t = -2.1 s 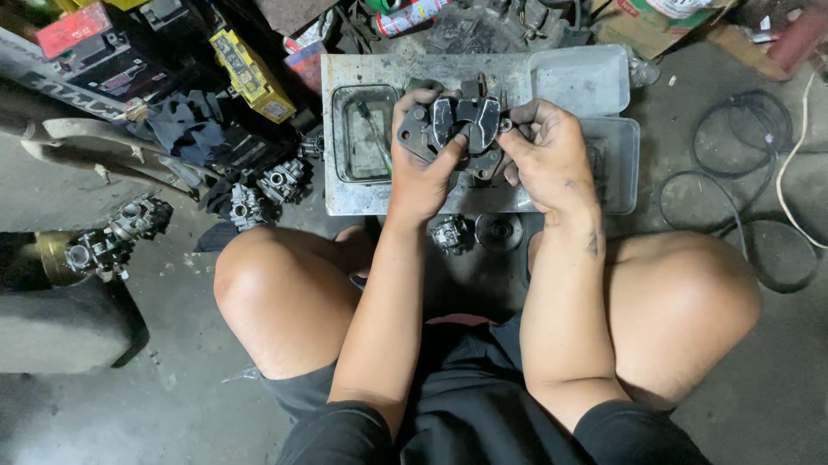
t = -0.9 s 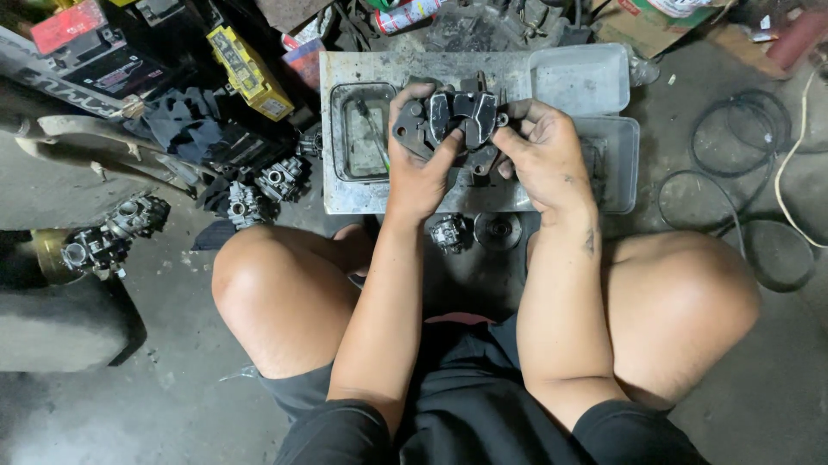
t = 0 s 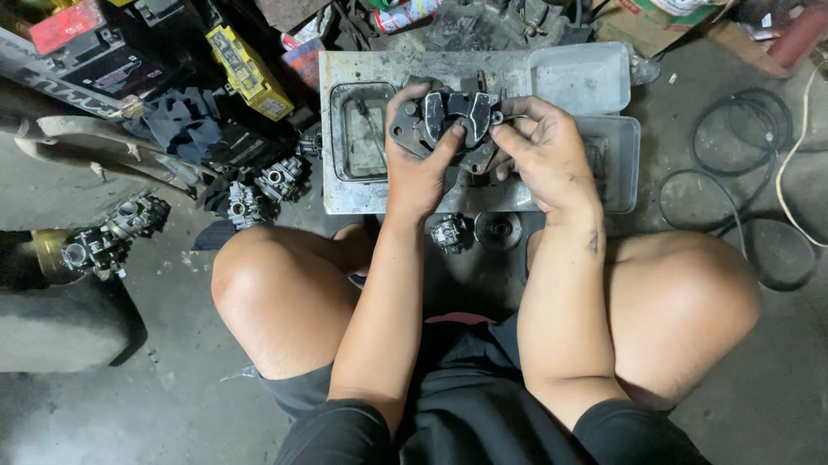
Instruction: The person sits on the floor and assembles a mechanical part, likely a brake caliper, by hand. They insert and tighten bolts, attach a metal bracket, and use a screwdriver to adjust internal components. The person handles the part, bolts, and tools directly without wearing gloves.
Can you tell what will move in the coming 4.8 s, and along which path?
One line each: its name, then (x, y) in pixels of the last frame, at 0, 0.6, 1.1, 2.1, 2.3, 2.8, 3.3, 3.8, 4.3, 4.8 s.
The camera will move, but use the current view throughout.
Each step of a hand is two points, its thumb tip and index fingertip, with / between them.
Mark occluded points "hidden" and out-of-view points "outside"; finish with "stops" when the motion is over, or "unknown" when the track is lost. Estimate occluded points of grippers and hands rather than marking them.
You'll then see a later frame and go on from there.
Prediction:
dark brake pad: hidden hidden hidden hidden hidden hidden hidden hidden (553, 111) (519, 127)
right hand: (498, 134)/(498, 114) (501, 129)/(499, 115) (532, 118)/(532, 111) (553, 169)/(575, 159) (556, 172)/(572, 164) (559, 172)/(581, 157) (553, 173)/(582, 158) (562, 162)/(572, 155) (567, 110)/(558, 107) (541, 105)/(529, 107)

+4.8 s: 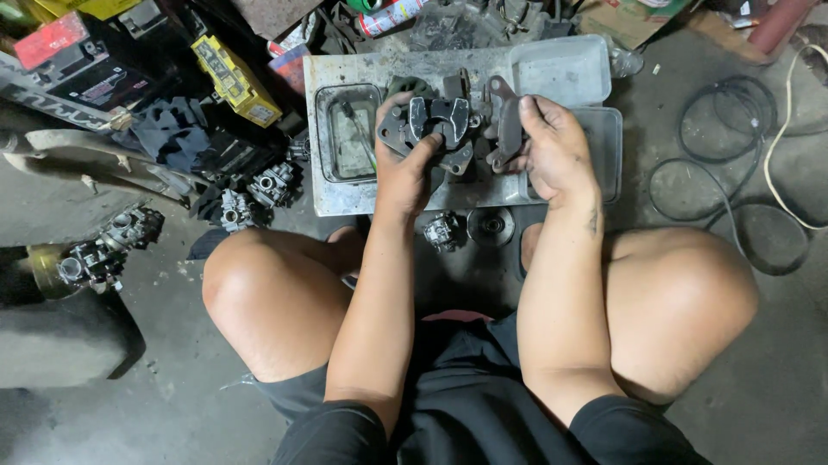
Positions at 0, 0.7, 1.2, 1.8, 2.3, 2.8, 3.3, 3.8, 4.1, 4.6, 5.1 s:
dark brake pad: (505, 124) (512, 96) (435, 136) (437, 148) (429, 151) (426, 151) (431, 141) (434, 135) (436, 136) stops
left hand: (440, 138)/(408, 98) (434, 149)/(405, 100) (436, 155)/(410, 102) (424, 169)/(406, 106) (361, 136)/(397, 97) (378, 134)/(397, 96) (388, 139)/(391, 95) (394, 142)/(396, 96) (402, 146)/(397, 96) (429, 168)/(412, 95) (433, 162)/(412, 94)
right hand: (524, 101)/(513, 104) (511, 115)/(515, 73) (435, 141)/(425, 129) (434, 163)/(423, 145) (431, 176)/(420, 149) (437, 181)/(431, 138) (448, 169)/(465, 135) (454, 159)/(486, 103) (457, 161)/(476, 108) (488, 141)/(485, 111) (489, 139)/(484, 114)

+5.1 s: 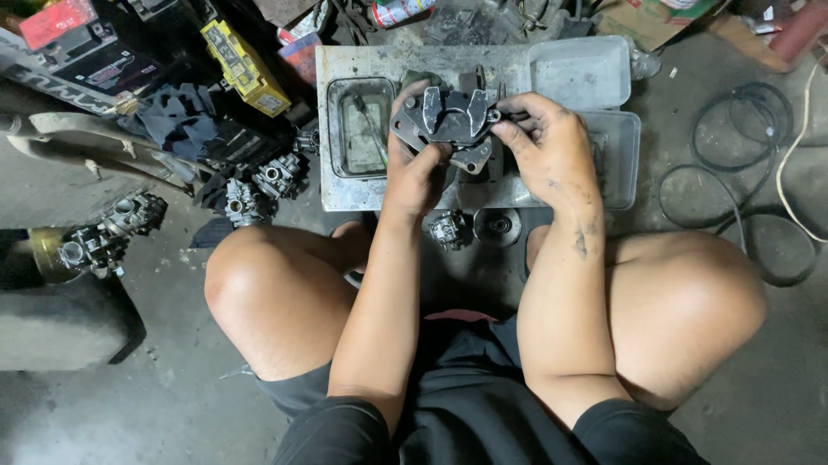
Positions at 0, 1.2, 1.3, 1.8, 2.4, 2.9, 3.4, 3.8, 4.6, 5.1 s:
metal brake caliper: (445, 125) (431, 115) (424, 113) (404, 110) (410, 111) (419, 115) (412, 114) (375, 111) stops
dark brake pad: (454, 129) (440, 120) (434, 116) hidden hidden hidden hidden hidden hidden hidden
left hand: (444, 156)/(426, 85) (435, 132)/(408, 83) (430, 128)/(402, 84) (409, 104)/(372, 90) (416, 107)/(379, 92) (425, 112)/(392, 88) (418, 107)/(389, 91) (380, 102)/(358, 96) stops
right hand: (502, 135)/(498, 109) (482, 150)/(485, 138) (472, 154)/(478, 144) (445, 177)/(447, 171) (477, 121)/(475, 111) (465, 120)/(467, 106) (462, 126)/(463, 110) (434, 195)/(439, 193) (478, 144)/(512, 122) (482, 153)/(510, 130)

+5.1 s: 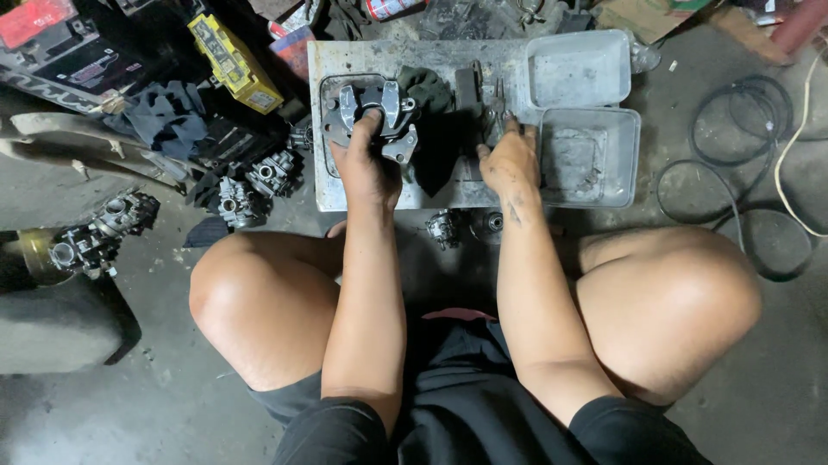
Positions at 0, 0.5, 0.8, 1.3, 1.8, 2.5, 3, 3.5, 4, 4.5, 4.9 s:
metal brake caliper: (370, 116) (363, 116) (355, 118) (352, 119) (352, 122) (352, 122) (314, 120) (305, 122) (322, 119) (330, 117) (349, 111)
dark green rag: (428, 101) (428, 101) (428, 101) (428, 101) (411, 87) (453, 60) (439, 90) (426, 114) (439, 105) stops
wire brush: (467, 110) (468, 90) (466, 88) (449, 105) (449, 105) (449, 105) (449, 105) (449, 105) (471, 99) (530, 66) (494, 103)
left hand: (377, 102)/(350, 96) (368, 103)/(344, 100) (359, 105)/(338, 103) (355, 106)/(327, 98) (353, 110)/(326, 102) (350, 124)/(331, 97) (309, 122)/(298, 101) (300, 114)/(287, 108) (318, 104)/(301, 101) (327, 101)/(309, 101) (351, 93)/(331, 94)
right hand: (484, 149)/(512, 124) (466, 150)/(472, 112) (458, 132)/(458, 118) (452, 150)/(451, 121) (426, 153)/(419, 109) (490, 74)/(510, 46) (464, 103)/(474, 73) (442, 148)/(445, 131) (471, 148)/(504, 128) (501, 111)/(527, 115) (475, 139)/(491, 134)

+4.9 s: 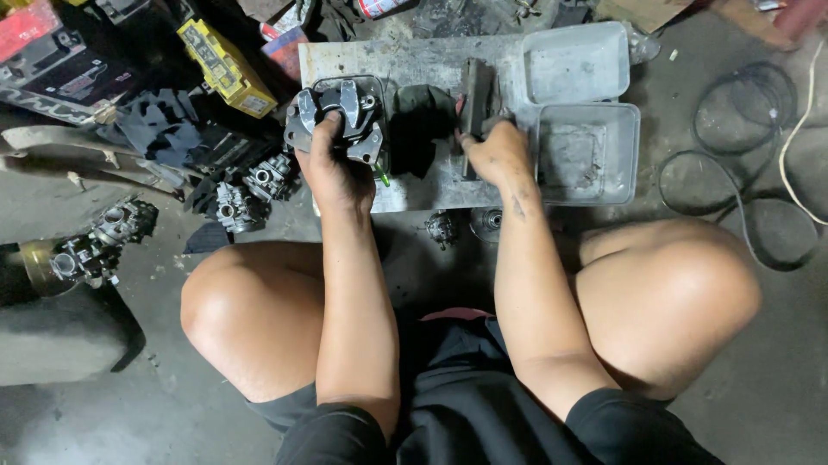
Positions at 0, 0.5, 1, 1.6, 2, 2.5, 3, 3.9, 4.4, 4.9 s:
metal brake caliper: (334, 119) (354, 116) (421, 141) (402, 132) (395, 133) (397, 132) (415, 138) (434, 165) (438, 158) (438, 165)
wire brush: (475, 110) (470, 109) (472, 126) (472, 126) (472, 126) (472, 126) (472, 126) (479, 111) (490, 97) (493, 99)
left hand: (335, 101)/(315, 103) (356, 107)/(335, 99) (429, 143)/(409, 93) (400, 132)/(395, 91) (399, 112)/(380, 101) (397, 121)/(382, 111) (421, 130)/(399, 112) (443, 160)/(422, 148) (439, 160)/(404, 139) (444, 177)/(425, 159)
right hand: (467, 140)/(484, 134) (458, 145)/(474, 129) (465, 110)/(453, 110) (510, 107)/(506, 99) (517, 141)/(532, 134) (494, 135)/(522, 119) (450, 167)/(455, 147) (470, 145)/(488, 134) (463, 127)/(456, 120) (443, 126)/(425, 117)

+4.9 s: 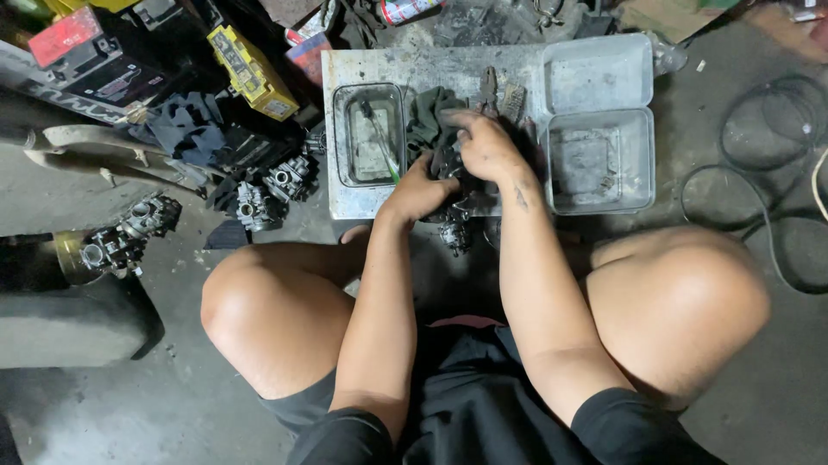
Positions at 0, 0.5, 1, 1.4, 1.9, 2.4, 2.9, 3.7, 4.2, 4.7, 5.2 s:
metal brake caliper: (455, 171) (455, 175) (459, 176) (457, 175) (405, 137) (407, 136) (413, 135) (406, 135) stops
red-handled pliers: (488, 93) (479, 104) (484, 89) (478, 127) (482, 120) stops
small metal pin bolt: hidden hidden hidden hidden (489, 77) (498, 108) (502, 105) (502, 116) (491, 115) (489, 128) (479, 145)
left hand: (461, 183)/(443, 164) (453, 189)/(429, 159) (461, 188)/(435, 167) (447, 178)/(446, 161) (389, 133)/(384, 114) (390, 133)/(395, 113) (396, 135)/(398, 114) (394, 123)/(384, 116) (398, 125)/(386, 121) (397, 128)/(386, 122) (389, 120)/(381, 119)
right hand: (462, 132)/(444, 123) (488, 115)/(484, 100) (467, 114)/(477, 112) (496, 85)/(495, 81) (486, 99)/(486, 60) (491, 119)/(493, 102) (500, 117)/(492, 92) (493, 122)/(485, 118) (485, 132)/(479, 114) (486, 125)/(483, 141) (472, 159)/(466, 141)

